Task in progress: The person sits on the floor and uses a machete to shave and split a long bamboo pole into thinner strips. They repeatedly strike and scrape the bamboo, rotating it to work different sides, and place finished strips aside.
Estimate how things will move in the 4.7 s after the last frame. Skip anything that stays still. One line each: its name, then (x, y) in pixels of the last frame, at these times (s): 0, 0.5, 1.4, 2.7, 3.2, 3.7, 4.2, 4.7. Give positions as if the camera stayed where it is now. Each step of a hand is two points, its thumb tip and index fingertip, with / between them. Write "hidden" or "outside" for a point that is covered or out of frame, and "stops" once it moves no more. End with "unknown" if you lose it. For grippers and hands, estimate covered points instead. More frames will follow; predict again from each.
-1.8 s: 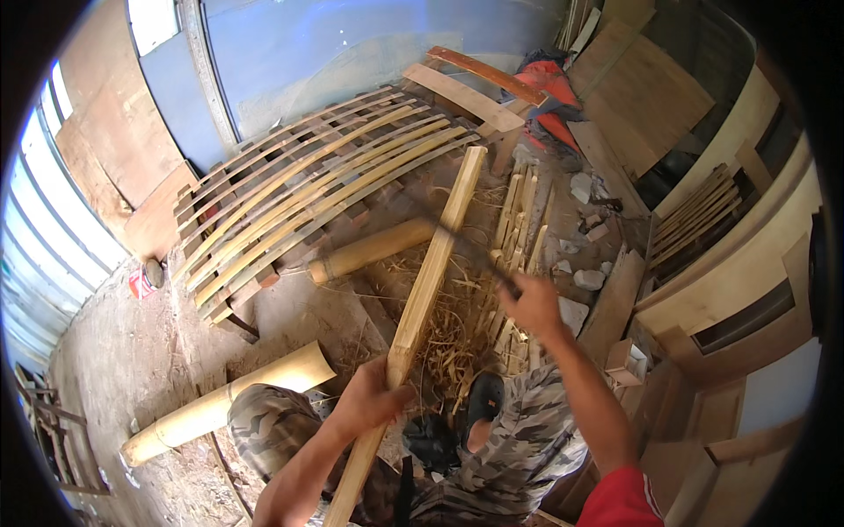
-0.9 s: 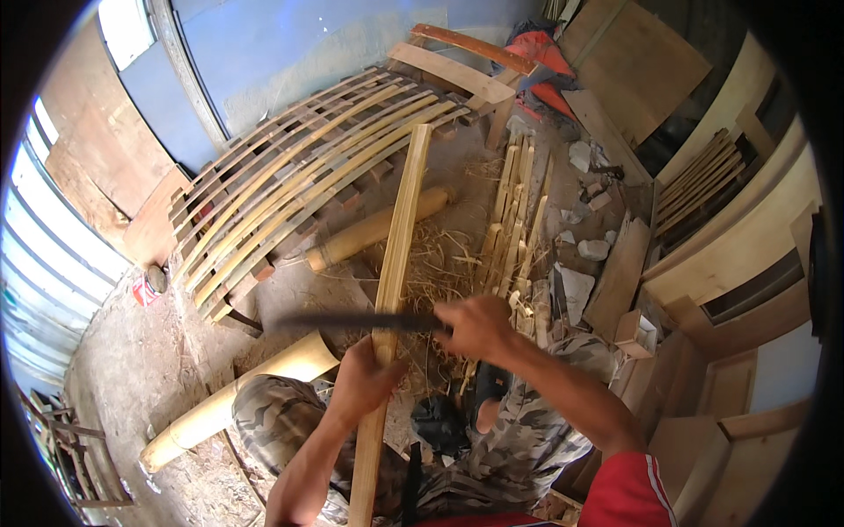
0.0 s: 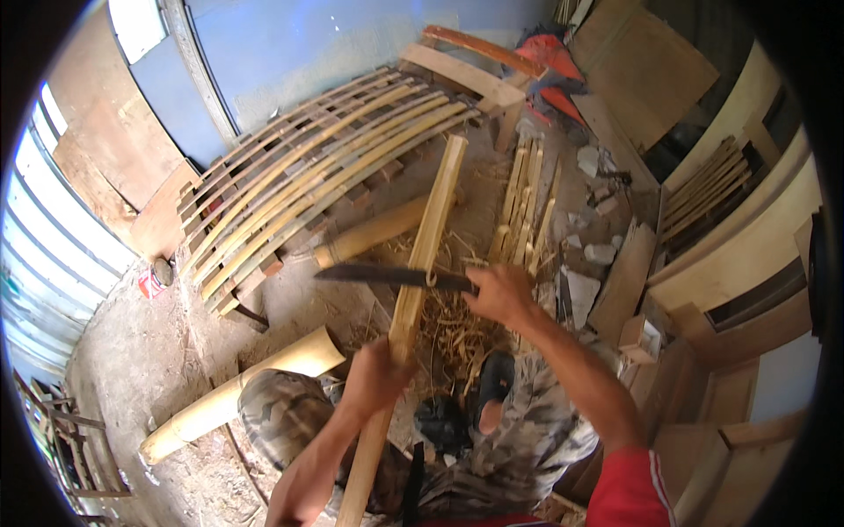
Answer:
long split bamboo strip: (405, 324) (407, 323) (409, 324) (431, 322) (407, 310) (395, 316) (395, 316) (400, 309)
dark-bladed machete: (406, 277) (410, 269) (401, 302) (462, 267) (394, 298) (375, 336) (365, 337) (374, 326)
left hand: (409, 371)/(398, 367) (408, 370)/(394, 360) (414, 377)/(397, 374) (419, 374)/(427, 378) (406, 364)/(415, 346) (406, 355)/(405, 347) (411, 360)/(405, 337) (412, 366)/(408, 339)
right hand: (464, 295)/(475, 287) (466, 293)/(475, 290) (464, 310)/(472, 303) (463, 293)/(479, 296) (457, 321)/(468, 310) (437, 333)/(447, 323) (431, 331)/(440, 324) (438, 322)/(448, 315)

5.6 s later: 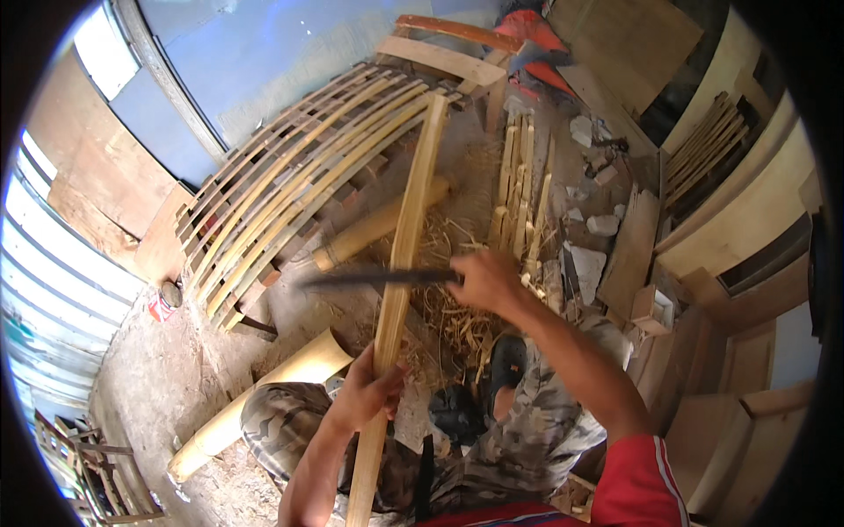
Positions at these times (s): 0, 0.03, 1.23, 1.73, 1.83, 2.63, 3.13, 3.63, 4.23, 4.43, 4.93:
long split bamboo strip: (394, 303) (395, 306) (401, 309) (405, 290) (404, 286) (391, 294) (397, 304) (393, 306) (390, 308) stops
dark-bladed machete: (393, 277) (391, 269) (419, 224) (450, 160) (422, 195) (369, 335) (386, 259) (380, 294) (377, 281) (377, 310) (374, 281)
left hand: (410, 364)/(408, 349) (409, 361)/(407, 346) (411, 363)/(408, 351) (382, 340)/(403, 365) (378, 337)/(402, 363) (408, 366)/(411, 335) (408, 361)/(399, 329) (400, 359)/(389, 328) (400, 354)/(396, 327) stops
right hand: (451, 286)/(461, 282) (450, 285)/(461, 282) (460, 260)/(469, 256) (480, 220)/(496, 235) (468, 240)/(485, 246) (438, 328)/(445, 313) (437, 301)/(452, 293) stops

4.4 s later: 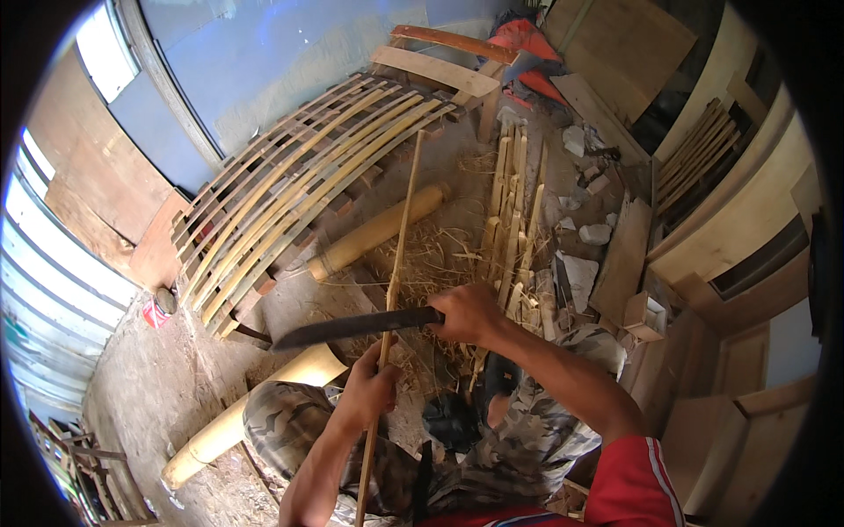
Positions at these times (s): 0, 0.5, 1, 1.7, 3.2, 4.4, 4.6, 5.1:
long split bamboo strip: (388, 327) (384, 324) (400, 319) (414, 300) (397, 288) (405, 298) (400, 300) (389, 300)
dark-bladed machete: (372, 323) (369, 294) (403, 243) (423, 219) (401, 328) (396, 303) (386, 332) (379, 317)
left hand: (398, 372)/(396, 341) (396, 369)/(398, 338) (402, 378)/(406, 345) (406, 382)/(413, 346) (413, 350)/(418, 336) (411, 366)/(396, 328) (405, 365)/(391, 336) (400, 352)/(381, 320)
right hand: (432, 312)/(446, 304) (431, 312)/(440, 306) (444, 286)/(454, 281) (473, 261)/(480, 256) (464, 327)/(477, 312) (454, 302)/(463, 292) (450, 315)/(458, 304) (444, 319)/(449, 312)

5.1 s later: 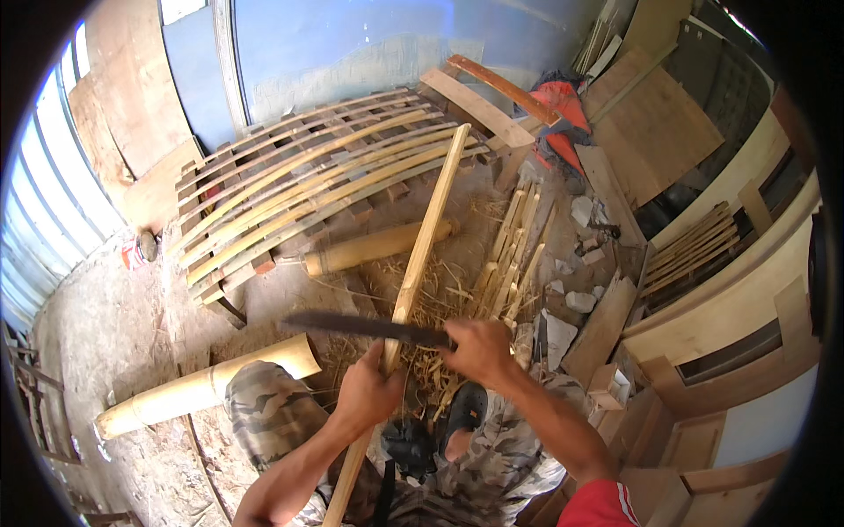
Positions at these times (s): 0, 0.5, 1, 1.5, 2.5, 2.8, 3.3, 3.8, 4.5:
long split bamboo strip: (401, 316) (399, 324) (410, 324) (400, 320) (398, 308) (398, 316) (412, 329) (417, 338) (384, 329)
dark-bladed machete: (382, 329) (386, 309) (407, 277) (418, 260) (386, 320) (393, 308) (440, 254) (493, 249) (415, 290)
left hand: (400, 369)/(386, 334) (398, 367)/(389, 333) (398, 371)/(389, 333) (396, 367)/(385, 332) (389, 368)/(378, 329) (390, 371)/(379, 331) (397, 387)/(388, 354) (380, 412)/(375, 372) (357, 400)/(357, 363)
right hand: (444, 347)/(452, 342) (447, 337)/(459, 332) (451, 321)/(465, 317) (455, 311)/(468, 310) (447, 319)/(457, 315) (460, 308)/(469, 303) (478, 293)/(486, 291) (508, 281)/(516, 280) (478, 292)/(482, 289)

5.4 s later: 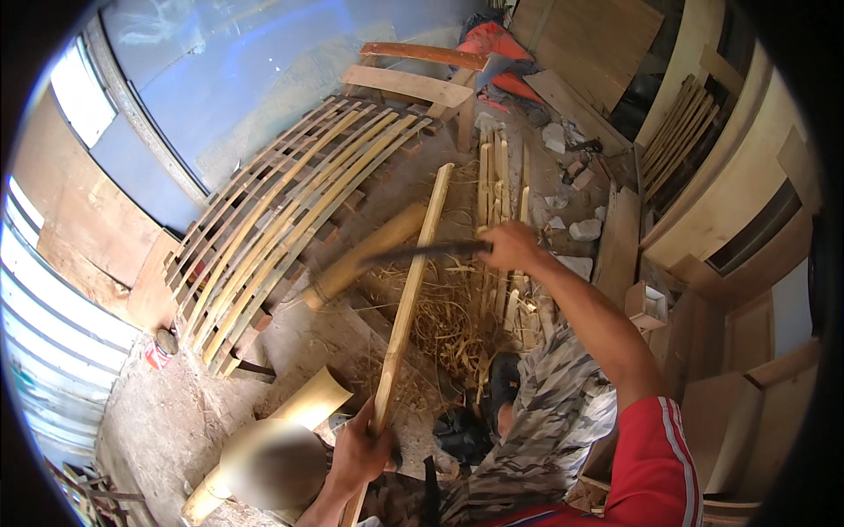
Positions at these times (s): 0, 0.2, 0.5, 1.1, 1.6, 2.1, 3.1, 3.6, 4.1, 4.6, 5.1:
long split bamboo strip: (397, 343) (389, 340) (397, 347) (406, 351) (403, 345) (417, 340) (413, 351) (402, 359) (393, 367) (397, 377) (405, 381)
dark-bladed machete: (433, 250) (421, 254) (427, 246) (467, 209) (426, 261) (505, 163) (452, 223) (391, 335) (385, 292) (395, 278) (407, 280)
left hand: (385, 432)/(377, 395) (384, 429)/(375, 392) (386, 439)/(380, 403) (385, 453)/(385, 418) (393, 460)/(383, 440) (402, 468)/(385, 449) (418, 367)/(434, 372) (414, 370)/(422, 371) (406, 366)/(413, 372) (407, 377)/(412, 386) (411, 384)/(415, 396)
right hand: (487, 246)/(487, 242) (476, 259)/(478, 254) (480, 257)/(487, 248) (501, 233)/(510, 230) (485, 248)/(488, 241) (499, 198)/(502, 219) (461, 261)/(475, 259) (458, 317)/(462, 303) (448, 301)/(453, 290) (447, 291)/(456, 281) (451, 292)/(461, 283)

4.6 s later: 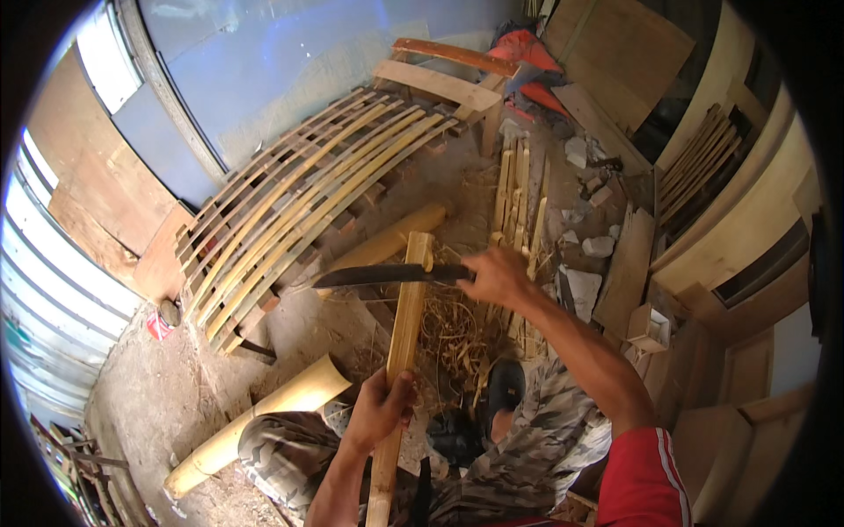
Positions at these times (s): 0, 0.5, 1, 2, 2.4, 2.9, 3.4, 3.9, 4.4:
long split bamboo strip: (398, 372) (406, 377) (404, 378) (412, 390) (403, 397) (405, 378) (420, 367) (424, 377) (443, 376)
dark-bladed machete: (406, 273) (418, 276) (420, 275) (433, 277) (478, 223) (471, 205) (479, 195) (460, 202) (512, 197)
left hand: (408, 372)/(412, 383) (412, 380)/(414, 393) (412, 383)/(414, 395) (417, 400)/(418, 416) (410, 399)/(413, 413) (407, 387)/(419, 404) (405, 375)/(424, 408) (422, 376)/(432, 394) (417, 484)/(423, 480)
right hand: (457, 291)/(466, 282) (461, 293)/(471, 285) (455, 319)/(463, 307) (466, 309)/(477, 300) (503, 269)/(510, 268) (484, 268)/(495, 281) (474, 274)/(469, 273) (458, 280)/(457, 286) (484, 250)/(483, 255)

